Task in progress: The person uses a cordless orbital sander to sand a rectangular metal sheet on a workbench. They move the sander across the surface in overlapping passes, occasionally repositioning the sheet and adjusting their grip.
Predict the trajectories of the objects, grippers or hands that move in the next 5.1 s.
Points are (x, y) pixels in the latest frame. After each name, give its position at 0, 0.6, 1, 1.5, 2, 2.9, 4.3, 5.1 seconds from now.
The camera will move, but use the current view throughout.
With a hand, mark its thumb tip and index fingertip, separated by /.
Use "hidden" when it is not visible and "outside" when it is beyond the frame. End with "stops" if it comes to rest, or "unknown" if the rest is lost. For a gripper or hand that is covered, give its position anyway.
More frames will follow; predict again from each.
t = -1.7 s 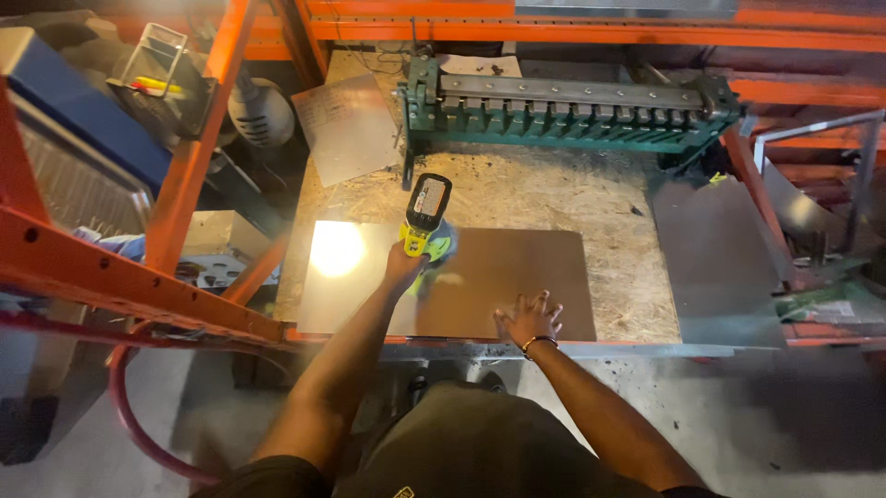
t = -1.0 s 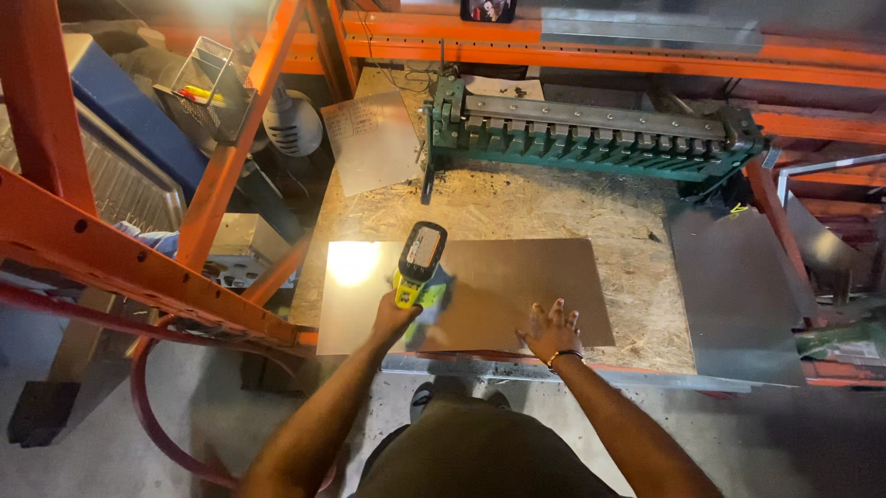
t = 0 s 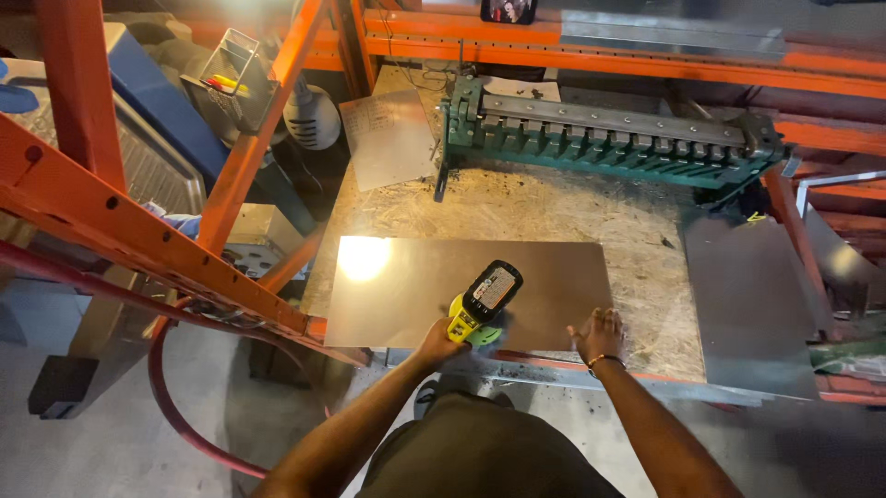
yellow-green cordless orbital sander: (483, 308) (510, 312) (513, 299) (496, 276) (477, 271) (473, 257) (518, 276) (539, 300)
left hand: (475, 353)/(474, 338) (500, 352)/(499, 336) (507, 336)/(507, 323) (492, 309)/(493, 301) (477, 311)/(476, 301) (474, 297)/(472, 286) (523, 331)/(515, 321) (436, 324)/(426, 293)
right hand: (567, 329)/(596, 304) (576, 328)/(596, 307) (567, 332)/(595, 310) (547, 337)/(594, 317) (547, 339)/(593, 317) (546, 337)/(585, 316) (497, 276)/(498, 294) (540, 295)/(532, 324)

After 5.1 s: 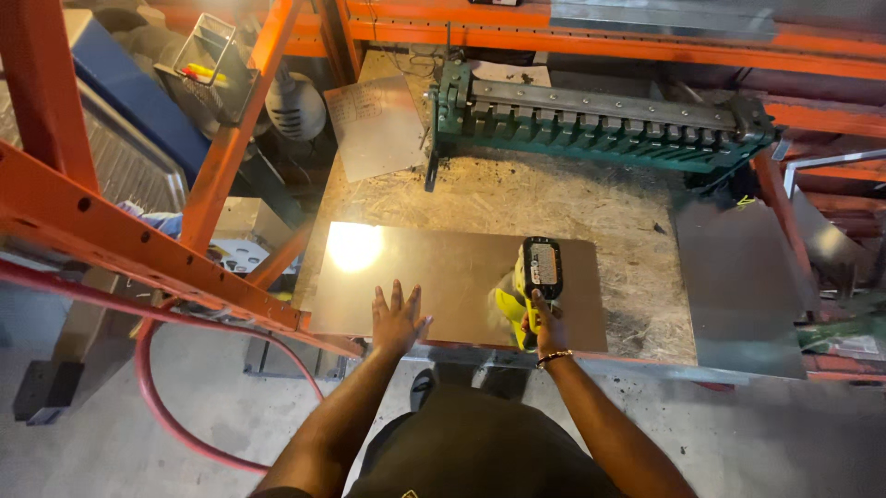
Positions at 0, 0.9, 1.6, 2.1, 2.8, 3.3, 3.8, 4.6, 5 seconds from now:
yellow-green cordless orbital sander: (532, 290) (569, 312) (576, 313) (583, 314) (586, 298) (577, 281) (584, 268) (582, 249) (576, 246)
right hand: (532, 285)/(525, 314) (571, 311)/(559, 339) (575, 309)/(562, 332) (586, 311)/(565, 338) (589, 293)/(570, 321) (581, 272)/(564, 299) (585, 257)/(568, 284) (583, 238)/(569, 266) (576, 233)/(566, 261)

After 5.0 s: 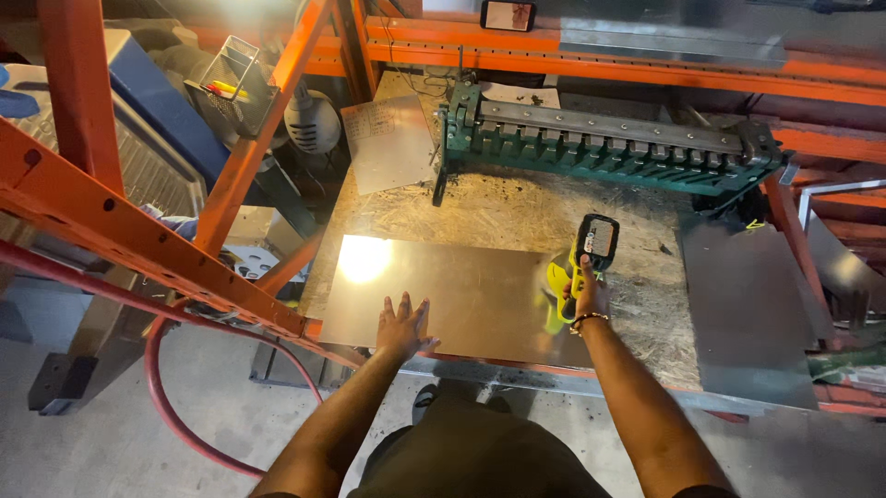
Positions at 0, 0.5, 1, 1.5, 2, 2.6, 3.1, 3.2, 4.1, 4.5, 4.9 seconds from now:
yellow-green cordless orbital sander: (583, 264) (559, 269) (545, 282) (549, 301) (564, 312) (557, 292) (546, 278) (545, 276) (487, 287) (501, 310) (550, 331)
right hand: (583, 251)/(573, 279) (557, 259)/(549, 284) (548, 274)/(540, 303) (566, 296)/(548, 319) (584, 308)/(559, 334) (576, 289)/(555, 309) (561, 271)/(542, 289) (559, 268)/(539, 286) (502, 278)/(490, 303) (513, 304)/(505, 329) (568, 330)/(548, 352)

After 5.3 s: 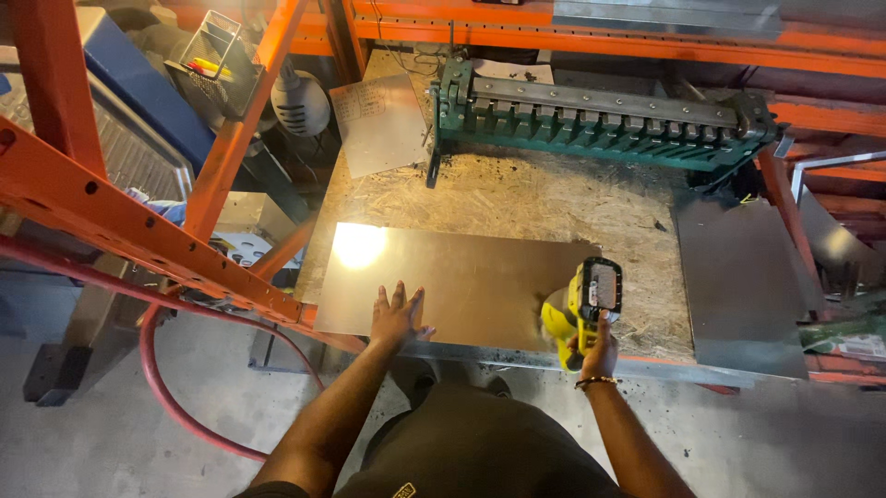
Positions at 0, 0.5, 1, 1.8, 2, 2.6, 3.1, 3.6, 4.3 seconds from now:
yellow-green cordless orbital sander: (584, 310) (588, 288) (548, 280) (582, 313) (603, 310) (594, 271) (541, 273) (564, 305) (577, 272)
right hand: (604, 309)/(581, 327) (605, 283)/(579, 301) (565, 273)/(547, 288) (601, 315)/(578, 330) (621, 310)/(595, 327) (609, 266)/(585, 281) (559, 265)/(538, 285) (581, 307)/(559, 328) (596, 267)/(568, 283)

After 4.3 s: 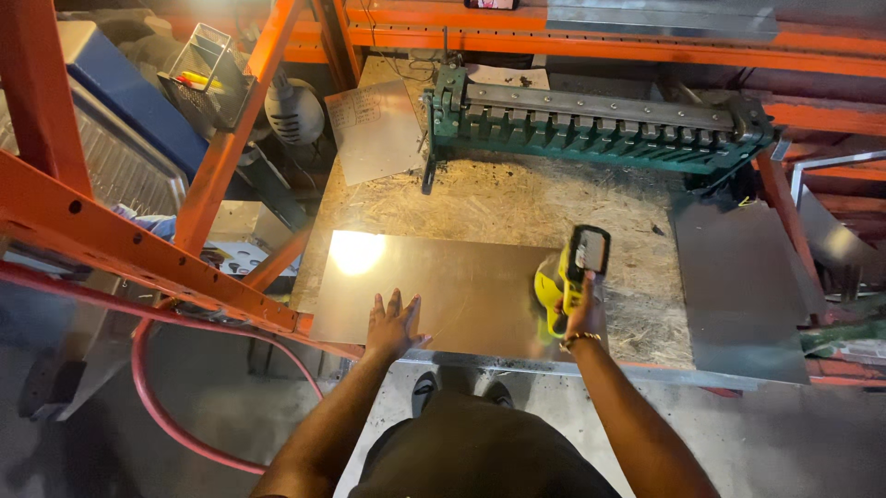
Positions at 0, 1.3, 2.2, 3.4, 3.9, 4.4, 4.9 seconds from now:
yellow-green cordless orbital sander: (572, 278) (545, 310) (554, 275) (558, 309) (577, 292) (552, 254) (501, 263)
right hand: (590, 273)/(563, 289) (564, 309)/(543, 331) (568, 269)/(548, 282) (574, 306)/(548, 336) (597, 288)/(571, 311) (570, 246)/(552, 262) (517, 250)/(504, 274)

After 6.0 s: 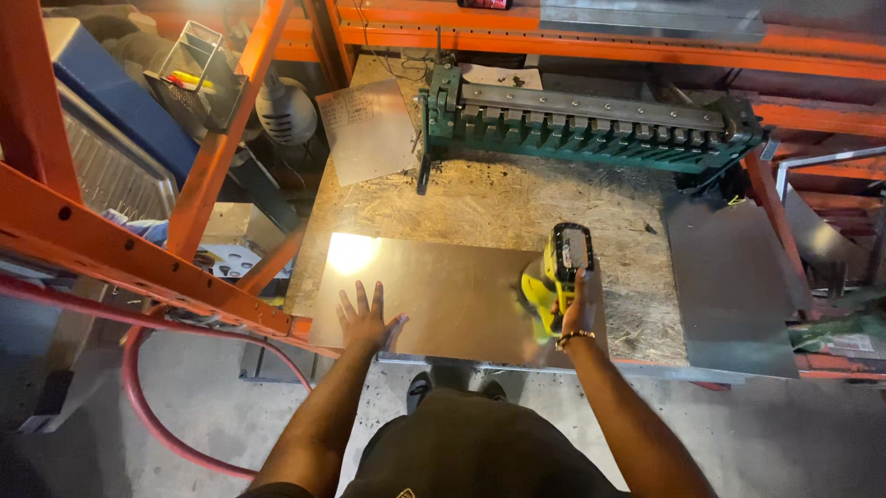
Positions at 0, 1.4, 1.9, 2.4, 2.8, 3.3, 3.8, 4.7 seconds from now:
yellow-green cordless orbital sander: (559, 275) (531, 284) (503, 265) (476, 280) (505, 289) (512, 276) (499, 271) (521, 296)
long rectangular shiny metal sheet: (461, 302) (473, 303) (481, 305) stops
left hand: (404, 314)/(379, 284) (419, 320)/(391, 285) (423, 329)/(397, 289) stops
right hand: (578, 271)/(558, 287) (552, 277)/(535, 301) (519, 253)/(506, 272) (492, 272)/(482, 298) (524, 284)/(511, 310) (527, 270)/(514, 299) (514, 264)/(500, 291) (538, 291)/(525, 313)

